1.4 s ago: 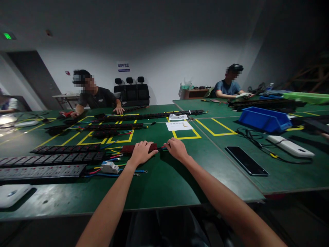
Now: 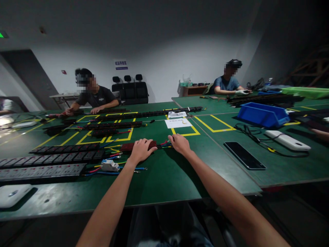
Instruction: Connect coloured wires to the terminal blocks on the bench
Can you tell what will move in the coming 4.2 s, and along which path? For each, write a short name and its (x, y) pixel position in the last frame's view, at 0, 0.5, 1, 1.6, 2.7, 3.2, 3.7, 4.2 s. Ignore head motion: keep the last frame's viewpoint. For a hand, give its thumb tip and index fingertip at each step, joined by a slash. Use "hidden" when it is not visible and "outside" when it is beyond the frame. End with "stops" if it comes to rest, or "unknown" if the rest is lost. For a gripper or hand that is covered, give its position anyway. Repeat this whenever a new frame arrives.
right hand: (169, 136)/(172, 141) (166, 141)/(170, 144) (166, 141)/(170, 144) (167, 140)/(170, 144) (168, 143)/(172, 146) (166, 142)/(173, 149) (166, 142)/(170, 144) (167, 141)/(172, 147)

